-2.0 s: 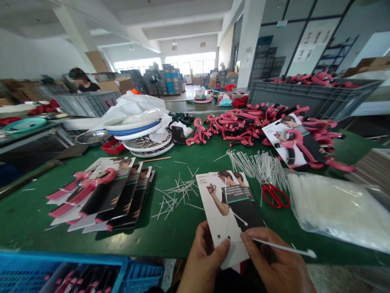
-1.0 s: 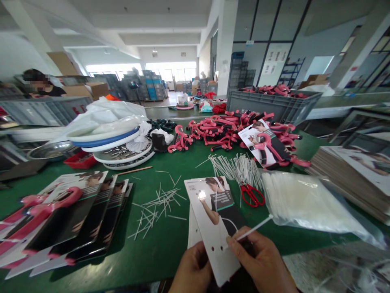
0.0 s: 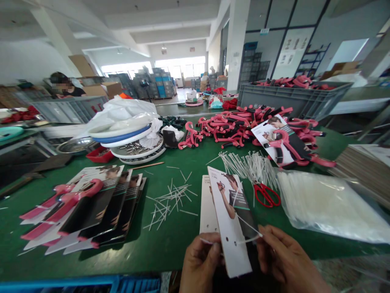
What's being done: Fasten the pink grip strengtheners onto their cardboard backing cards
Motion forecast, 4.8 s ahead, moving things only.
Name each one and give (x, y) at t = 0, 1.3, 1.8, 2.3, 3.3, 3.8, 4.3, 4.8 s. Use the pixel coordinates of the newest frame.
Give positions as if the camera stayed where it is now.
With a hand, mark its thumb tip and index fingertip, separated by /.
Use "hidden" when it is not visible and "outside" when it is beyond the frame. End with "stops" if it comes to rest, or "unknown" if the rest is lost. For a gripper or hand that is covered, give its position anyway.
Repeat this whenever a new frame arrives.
printed cardboard backing card: (233, 220) (259, 206) (245, 210) (228, 211) hidden hidden (223, 209) (223, 216)
white zip tie: (243, 242) (265, 227) (254, 223) (203, 217) hidden hidden (198, 231) (231, 238)
white zip tie: (245, 222) hidden (244, 190) (231, 214) hidden hidden (221, 199) (218, 195)
pink and black grip strengthener: (191, 131) (191, 131) (191, 131) (191, 131) (191, 131) (194, 128) (234, 156) (225, 205)
left hand: (220, 244)/(221, 243) (265, 220)/(263, 231) (249, 214)/(242, 222) (204, 217)/(206, 222) unknown

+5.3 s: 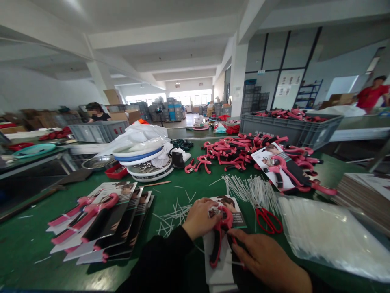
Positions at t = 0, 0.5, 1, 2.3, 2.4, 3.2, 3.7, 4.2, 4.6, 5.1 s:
printed cardboard backing card: (226, 243) (224, 242) (224, 230) (222, 226) (222, 226) (222, 226) (221, 226) (221, 225) (222, 227) (219, 217)
white zip tie: (232, 263) (231, 261) (228, 244) (226, 239) (226, 239) (226, 238) (226, 239) (225, 238) (230, 238) (227, 224)
white zip tie: (216, 212) (220, 211) (222, 199) (222, 201) (223, 202) (223, 201) (223, 202) (221, 200) stops
pink and black grip strengthener: (223, 226) (222, 225) (222, 214) (222, 212) (222, 212) (221, 211) (222, 212) (221, 212) (222, 216) (219, 204)
left hand: (222, 214)/(221, 206) (224, 211)/(222, 206) (224, 195)/(222, 192) (221, 200)/(223, 202) (220, 202)/(224, 203) (221, 202)/(226, 204) (221, 205)/(225, 204) (220, 200)/(224, 202) (221, 202)/(225, 205) (217, 205)/(219, 201)
right hand: (236, 245)/(227, 231) (228, 232)/(223, 234) (224, 204)/(225, 212) (225, 205)/(224, 209) (224, 205)/(224, 209) (224, 204)/(223, 210) (223, 205)/(225, 212) (224, 204)/(219, 201) (222, 210)/(218, 207) (221, 193)/(221, 198)

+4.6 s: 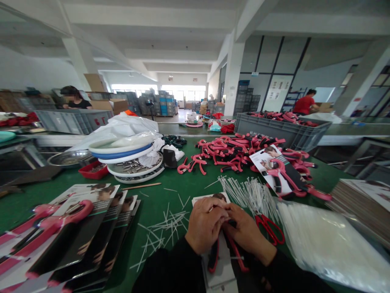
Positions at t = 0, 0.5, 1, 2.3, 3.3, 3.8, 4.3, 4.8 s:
printed cardboard backing card: (224, 243) (219, 229) (219, 229) (222, 224) (220, 221) stops
white zip tie: (233, 258) (228, 238) (228, 245) hidden (207, 226) (209, 225) (219, 225) (221, 226)
pink and black grip strengthener: (224, 230) (219, 213) (221, 215) (221, 211) (219, 213) stops
left hand: (224, 214)/(227, 216) (217, 214)/(217, 208) (220, 212)/(221, 208) (219, 207)/(219, 205) (210, 225)/(211, 227) (209, 226)/(212, 229) (211, 229)/(215, 224) (214, 229)/(220, 228)
right hand: (223, 220)/(218, 217) (222, 200)/(221, 206) (224, 219)/(221, 225) (233, 227)/(231, 232) (235, 243)/(226, 240) (246, 258)/(231, 249) (222, 229)/(226, 233) (224, 230)/(223, 232)

